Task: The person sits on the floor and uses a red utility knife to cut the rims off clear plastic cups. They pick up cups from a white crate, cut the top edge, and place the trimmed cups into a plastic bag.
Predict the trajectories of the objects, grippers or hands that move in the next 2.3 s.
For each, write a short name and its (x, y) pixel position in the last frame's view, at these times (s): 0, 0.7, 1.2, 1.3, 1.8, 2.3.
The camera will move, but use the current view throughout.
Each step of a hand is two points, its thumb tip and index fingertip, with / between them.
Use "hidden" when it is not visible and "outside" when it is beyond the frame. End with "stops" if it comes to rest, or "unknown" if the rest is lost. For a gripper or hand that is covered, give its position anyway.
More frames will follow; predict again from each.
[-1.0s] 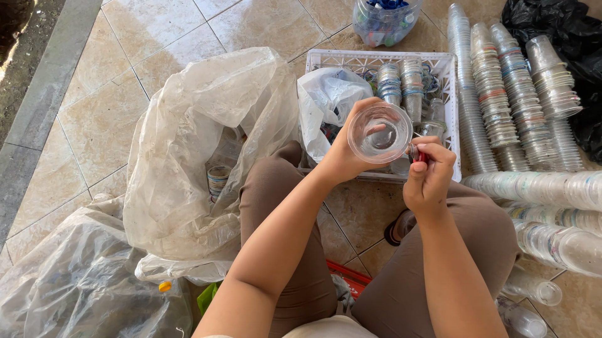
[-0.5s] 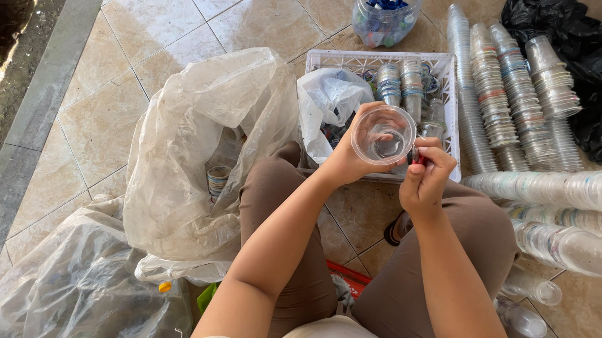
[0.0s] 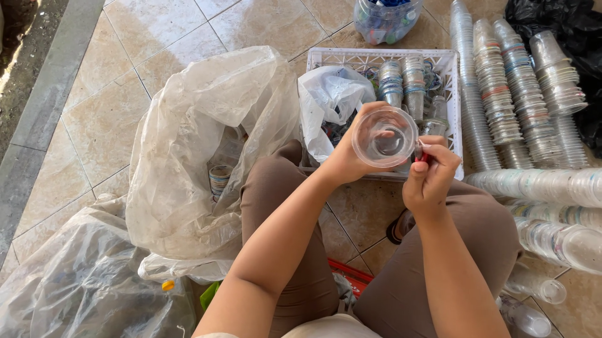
left hand: (406, 167)/(394, 111) (403, 170)/(396, 114) (400, 162)/(389, 115) (401, 160)/(390, 113) (401, 158)/(384, 105) (394, 156)/(385, 97)

